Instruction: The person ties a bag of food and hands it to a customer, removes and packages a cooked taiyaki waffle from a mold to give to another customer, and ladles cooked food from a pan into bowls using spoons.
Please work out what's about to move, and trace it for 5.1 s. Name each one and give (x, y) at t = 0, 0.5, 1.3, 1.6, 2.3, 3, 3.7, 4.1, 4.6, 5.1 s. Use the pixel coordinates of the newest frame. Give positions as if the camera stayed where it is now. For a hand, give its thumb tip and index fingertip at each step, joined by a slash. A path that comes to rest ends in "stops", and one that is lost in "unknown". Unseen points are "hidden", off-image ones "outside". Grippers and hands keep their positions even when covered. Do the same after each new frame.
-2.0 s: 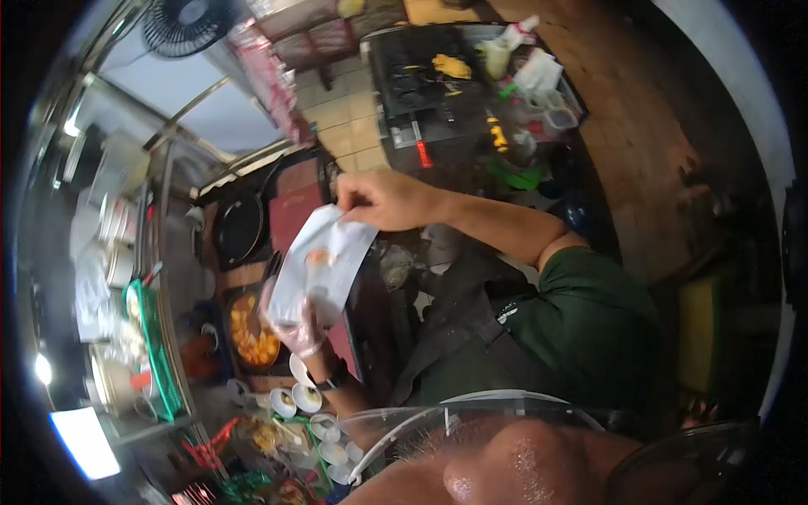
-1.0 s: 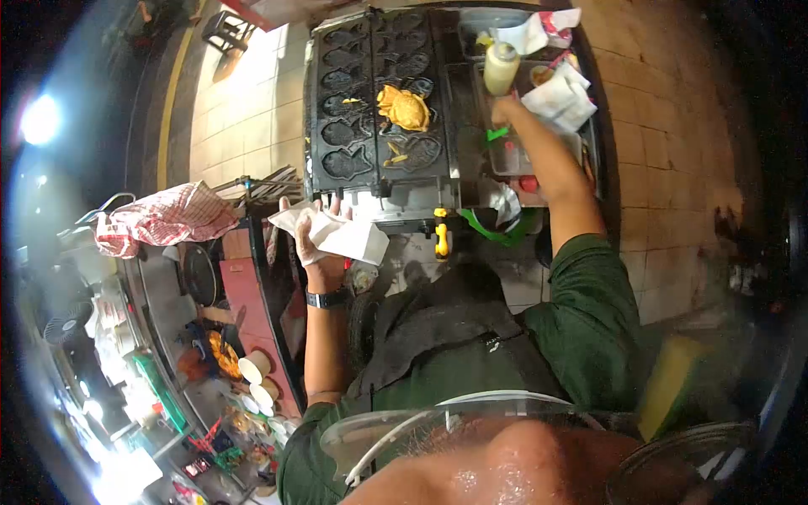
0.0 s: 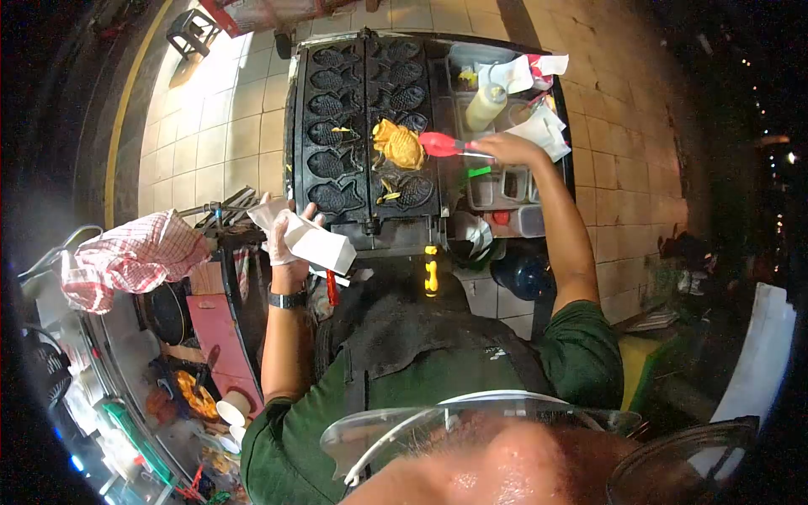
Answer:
white paper bag: (307, 239) (292, 250) (273, 157) (283, 142) (363, 152) (373, 204) (364, 283) (360, 290) (357, 249) (357, 257)
fish-shaped taiyaki waffle: (398, 144) (398, 137) (374, 138) (371, 153) (365, 177) (360, 201) (351, 284) (358, 290) (361, 239) (362, 248)
red-tipped tongs: (454, 148) (423, 131) (395, 129) (394, 141) (440, 151) (497, 142) hidden hidden hidden hidden
chocolate sauce dispenser: hidden hidden hidden hidden hidden hidden hidden hidden (454, 169) (363, 287)
left hand: (280, 219)/(269, 196) (263, 231)/(267, 208) (245, 158)/(240, 135) (253, 149)/(231, 118) (306, 156)/(319, 129) (332, 178)/(376, 167) (312, 266)/(356, 240) (306, 276)/(348, 244) (310, 227)/(352, 220) (320, 230)/(354, 228)
right hand: (474, 147)/(470, 147) (450, 126)/(446, 133) (434, 125)/(429, 140) (438, 137)/(430, 155) (441, 134)/(445, 158) (487, 153)/(491, 151) (454, 62)/(454, 65) (463, 72)/(462, 69) (441, 156)/(431, 151) (365, 291)/(372, 275)

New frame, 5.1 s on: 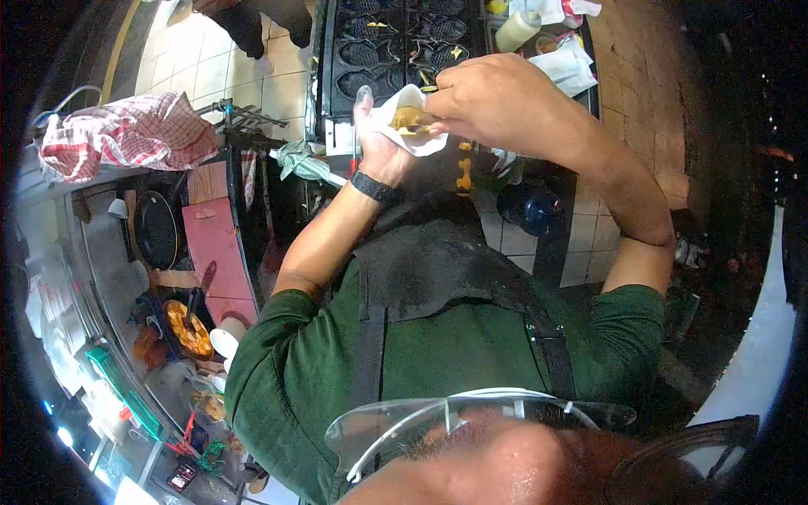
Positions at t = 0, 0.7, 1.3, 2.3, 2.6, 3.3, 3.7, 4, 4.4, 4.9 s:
white paper bag: (407, 122) (401, 120) (427, 105) (448, 99) (478, 92) (401, 117) (358, 131) (350, 126) (369, 118) (385, 108)
fish-shaped taiyaki waffle: (408, 120) (399, 116) (427, 100) (450, 100) (479, 102) (403, 116) (360, 128) (350, 124) (370, 117) (388, 106)
red-tipped tongs: hidden hidden hidden (536, 58) (536, 58) (512, 62) (482, 46) (448, 69) (437, 67) (481, 48)
chocolate sauce dispenser: (437, 122) (415, 115) (462, 91) outside outside hidden hidden hidden hidden hidden
left hand: (366, 92)/(408, 89) (365, 88)/(407, 84) (394, 74)/(435, 70) (407, 58)/(452, 63) (452, 56)/(499, 68) (372, 88)/(399, 81) (324, 106)/(353, 102) (316, 103)/(345, 110) (337, 94)/(374, 92) (357, 77)/(386, 79)
right hand: (441, 125)/(448, 111) (420, 118)/(431, 106) (473, 98)/(473, 85) outside outside (499, 82)/(503, 83) (496, 69)/(501, 61) (460, 89)/(465, 74) (474, 105)/(465, 75) (489, 70)/(501, 60)

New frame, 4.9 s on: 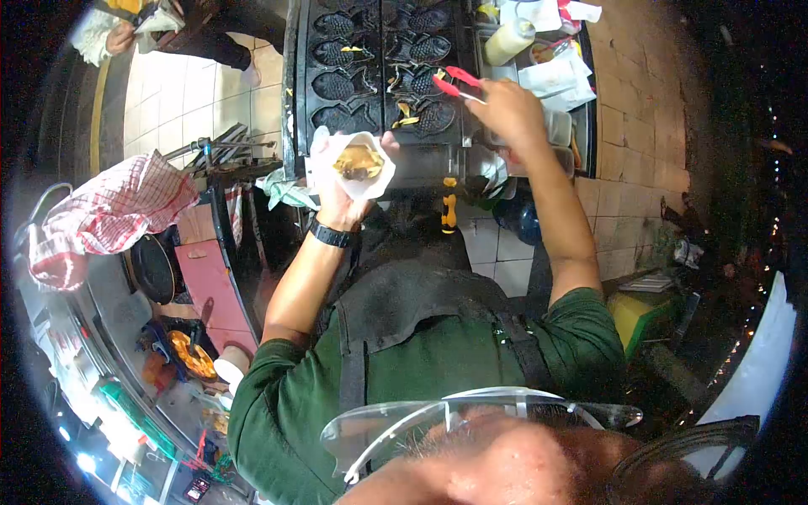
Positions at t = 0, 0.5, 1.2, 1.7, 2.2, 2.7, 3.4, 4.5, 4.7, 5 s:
white paper bag: (356, 165) (355, 155) (319, 163) (305, 162) (320, 141) (305, 178) (340, 154) (320, 165) (314, 177) (302, 194)
fish-shaped taiyaki waffle: (359, 163) (356, 153) (320, 160) (306, 159) (320, 139) (306, 176) (348, 151) (323, 165) (318, 178) (305, 196)
red-tipped tongs: (462, 86) (436, 87) (371, 43) (332, 49) (426, 90) (434, 120) (382, 148) (431, 65) (444, 63) (445, 82)
left hand: (324, 131)/(355, 132) (318, 130)/(359, 128) (279, 138)/(319, 131) (263, 146)/(304, 137) (281, 117)/(324, 112) (261, 155)/(302, 148) (295, 131)/(337, 124) (275, 145)/(321, 129) (270, 157)/(324, 141) (263, 171)/(316, 155)
right hand: (473, 105)/(488, 91) (469, 112)/(466, 85) (393, 49)/(393, 36) (388, 53)/(376, 34) (471, 120)/(458, 76) (460, 131)/(453, 112) (449, 159)/(428, 118) (476, 108)/(475, 61) (482, 105)/(480, 64) (474, 108)/(476, 84)

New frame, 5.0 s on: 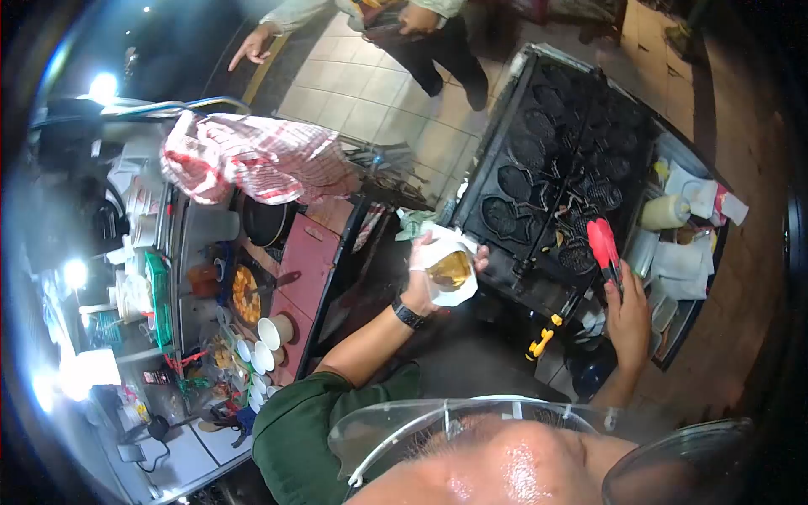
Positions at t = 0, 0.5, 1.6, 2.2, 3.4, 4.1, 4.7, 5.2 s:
white paper bag: (447, 266) (440, 268) (432, 282) (445, 286) (502, 305) (646, 322) (650, 316) (648, 316)
fish-shaped taiyaki waffle: (448, 270) (443, 273) (431, 286) (448, 284) (498, 306) (646, 323) stops
red-tipped tongs: (609, 255) (597, 252) (583, 239) (570, 273) (646, 249) stops
left hand: (427, 227)/(476, 242) (422, 231)/(470, 242) (418, 246)/(466, 259) (433, 245)/(472, 262) (488, 260)/(532, 281) (632, 281)/(644, 301) (637, 290)/(652, 304) (636, 291)/(650, 300)
right hand: (614, 282)/(626, 260) (598, 277)/(614, 254) (588, 262)/(597, 238) (580, 305)/(590, 280) (650, 254)/(650, 255) (639, 366)/(653, 356) (652, 343)/(656, 339) (657, 338)/(658, 337)

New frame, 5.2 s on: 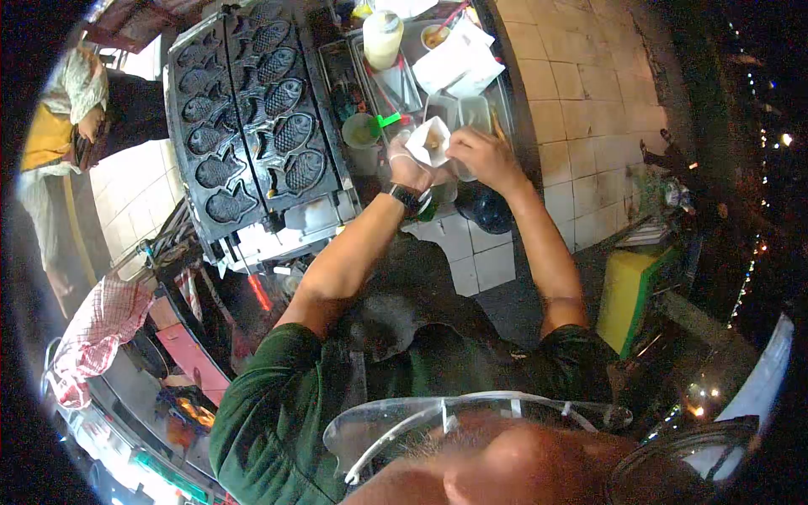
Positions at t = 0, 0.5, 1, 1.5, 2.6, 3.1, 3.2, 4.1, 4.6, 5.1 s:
white paper bag: (428, 143) (443, 144) (447, 143) (441, 148) (441, 148) (441, 148) (441, 148) (441, 148) hidden hidden
left hand: (404, 131)/(431, 124) (421, 126)/(447, 126) (413, 130)/(445, 129) (417, 248)/(437, 233) (333, 248)/(343, 250) (270, 271)/(283, 270) (263, 273)/(277, 273) (329, 246)/(350, 247) (308, 295)/(315, 296) (309, 332)/(322, 332)
right hand: (455, 155)/(455, 152) (469, 151)/(466, 149) (487, 135)/(479, 124) (498, 133)/(496, 127) (446, 205)/(444, 198) (410, 250)/(411, 246) (391, 256)/(390, 252) (371, 210)/(371, 211) (341, 52)/(337, 42) (348, 54)/(345, 46)

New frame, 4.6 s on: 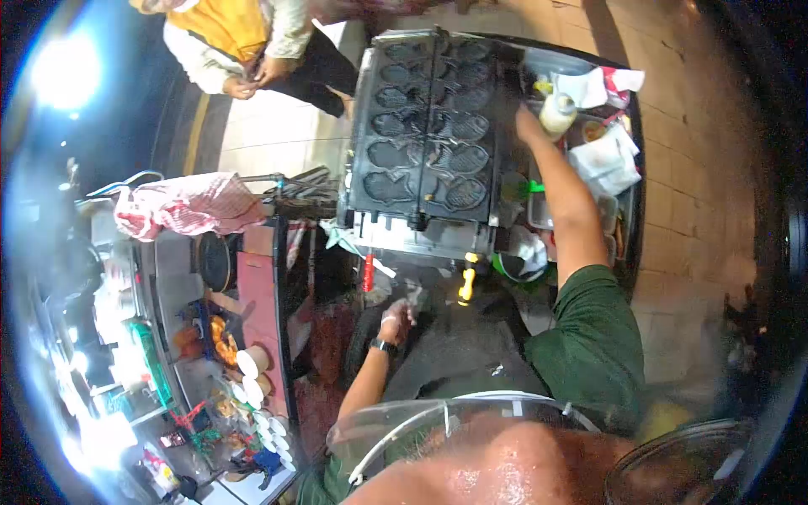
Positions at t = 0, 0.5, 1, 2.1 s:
left hand: (404, 301)/(409, 305) (379, 335)/(390, 341) (369, 278)/(380, 280) (278, 364)/(290, 365)
right hand: (518, 115)/(516, 105) (522, 119)/(521, 111) (522, 199)/(528, 206) (219, 362)/(219, 358)

